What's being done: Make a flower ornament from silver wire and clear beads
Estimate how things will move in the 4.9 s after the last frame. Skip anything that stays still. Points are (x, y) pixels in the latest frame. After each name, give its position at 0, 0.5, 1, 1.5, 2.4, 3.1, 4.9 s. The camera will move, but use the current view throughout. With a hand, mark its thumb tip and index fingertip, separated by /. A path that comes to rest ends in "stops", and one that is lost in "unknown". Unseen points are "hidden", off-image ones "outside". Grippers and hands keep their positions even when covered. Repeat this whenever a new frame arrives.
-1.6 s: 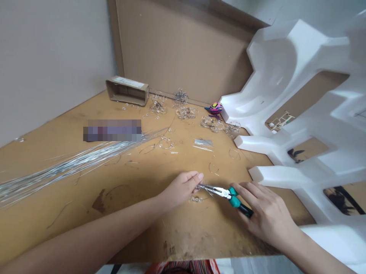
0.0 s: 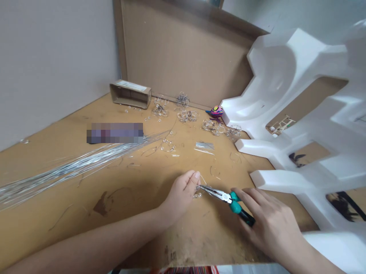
teal-handled needle-nose pliers: (231, 199) (234, 192) (212, 171) (213, 160) (216, 160) (208, 164) (194, 191)
silver wire loop with clear beads: (199, 189) (197, 185) (198, 191) (201, 180) (204, 170) (203, 175) (194, 167)
left hand: (200, 173)/(198, 187) (195, 167)/(193, 179) (198, 172)/(192, 181) (207, 169)/(200, 172) (200, 159)/(196, 161) (202, 160)/(198, 163) (196, 152)/(191, 154)
right hand: (241, 207)/(234, 193) (244, 202)/(237, 192) (206, 182)/(208, 176) (209, 170)/(206, 166) (211, 164)/(210, 167) (205, 170)/(205, 173) (216, 167)/(210, 166)

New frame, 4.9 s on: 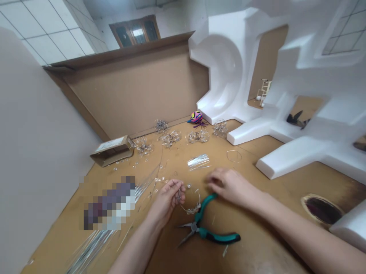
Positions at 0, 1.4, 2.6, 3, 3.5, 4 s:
short silver wire piece: hidden (197, 165) (196, 190) stops
left hand: (184, 183)/(183, 186) (183, 185)/(185, 179) (195, 191)/(194, 195) (195, 194)/(195, 198) (193, 192)/(193, 199) (192, 187)/(194, 191)
right hand: (211, 186)/(208, 186) (205, 167)/(201, 168) (198, 193)/(200, 192) (199, 195)/(200, 195) (199, 194)/(201, 193) (200, 190)/(202, 192)

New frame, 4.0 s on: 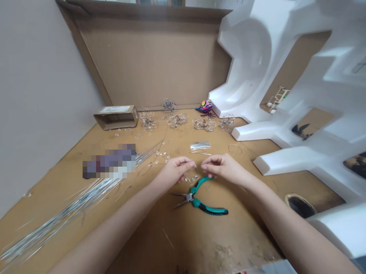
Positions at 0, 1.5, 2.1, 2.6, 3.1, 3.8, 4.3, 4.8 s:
teal-handled needle-nose pliers: (194, 199) (234, 177) (228, 173) (229, 174) (230, 176) (238, 167) (227, 170) (224, 167)
silver wire loop with clear beads: (191, 173) (185, 179) (183, 177) (183, 177) (187, 175) stops
left hand: (195, 163)/(195, 167) (188, 174)/(187, 185) (189, 175)/(187, 186) (190, 178)/(187, 189) (194, 178)/(195, 188) (194, 173)/(188, 179) (192, 164)/(188, 171) (192, 165)/(190, 172)
right hand: (202, 167)/(202, 170) (243, 177)/(238, 163) (239, 167)/(233, 157) (242, 169)/(233, 160) (246, 178)/(241, 171) (255, 176)/(242, 163) (251, 161)/(234, 154) (248, 158)/(229, 152)

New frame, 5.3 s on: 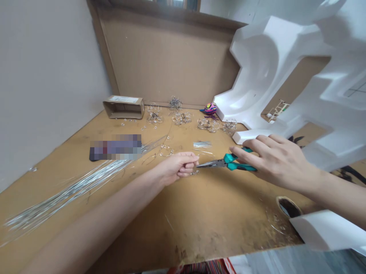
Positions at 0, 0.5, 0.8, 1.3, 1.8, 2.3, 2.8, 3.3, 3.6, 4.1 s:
teal-handled needle-nose pliers: (227, 162) (232, 168) (232, 164) (225, 183) stops
left hand: (200, 158)/(195, 164) (204, 162)/(199, 170) (200, 155)/(195, 163) (201, 155)/(196, 162) (199, 160)/(195, 166) (195, 154)/(194, 156) (188, 157)/(188, 159) (192, 153)/(192, 158) (192, 153)/(192, 159) (195, 155)/(194, 161)
right hand: (247, 157)/(234, 150) (246, 176)/(239, 167) (241, 180)/(235, 161) (231, 192)/(228, 174) (213, 160)/(206, 159) (209, 153)/(206, 157) (211, 153)/(208, 158) (206, 158)/(206, 163) stops

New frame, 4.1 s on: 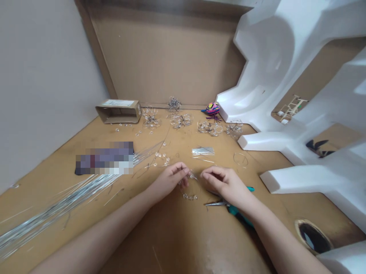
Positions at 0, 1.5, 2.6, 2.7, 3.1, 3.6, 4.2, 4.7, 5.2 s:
teal-handled needle-nose pliers: (230, 205) (230, 205) (230, 205) (230, 205) (230, 205) (230, 205) (229, 205) (231, 202) (255, 189)
silver wire loop with clear beads: (190, 186) (184, 176) (193, 180) (193, 181) (193, 183) (190, 188) (183, 195) (183, 199) (184, 201)
left hand: (191, 169)/(191, 176) (182, 157)/(182, 159) (190, 170)/(191, 172) (191, 172)/(193, 174) (191, 169)/(191, 174) (190, 165)/(192, 173) (190, 165)/(192, 176) (192, 167)/(194, 177) (192, 167)/(193, 179)
right hand: (204, 175)/(202, 181) (195, 181)/(191, 185) (201, 175)/(195, 173) (201, 175)/(195, 173) (202, 176)/(196, 182) (199, 179)/(192, 182) (246, 223)/(220, 190) (252, 220)/(230, 196) (282, 211)/(256, 191)

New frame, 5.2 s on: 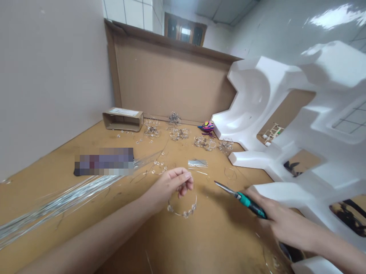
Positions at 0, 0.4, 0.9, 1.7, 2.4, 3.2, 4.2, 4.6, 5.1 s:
teal-handled needle-nose pliers: (241, 198) (229, 204) (226, 205) (226, 207) (227, 206) (236, 202) (236, 203) (235, 204) (235, 208)
silver wire loop with clear beads: (182, 201) (184, 204) (183, 203) (183, 203) (186, 203) (198, 187) (194, 193) (194, 198) (193, 200)
left hand: (191, 172)/(191, 183) (194, 176)/(194, 187) (194, 176)/(193, 186) (192, 175)/(193, 186) (195, 178)/(195, 188) (191, 174)/(190, 180) (198, 183)/(197, 186) (196, 188)/(205, 190) (194, 189)/(205, 184)
right hand: (262, 217)/(242, 200) (246, 222)/(237, 214) (247, 223)/(240, 219) (249, 227)/(240, 223) (251, 227)/(240, 222) (250, 221)/(243, 217) (251, 221)/(240, 210) (250, 222)/(238, 211) (252, 223)/(235, 203)

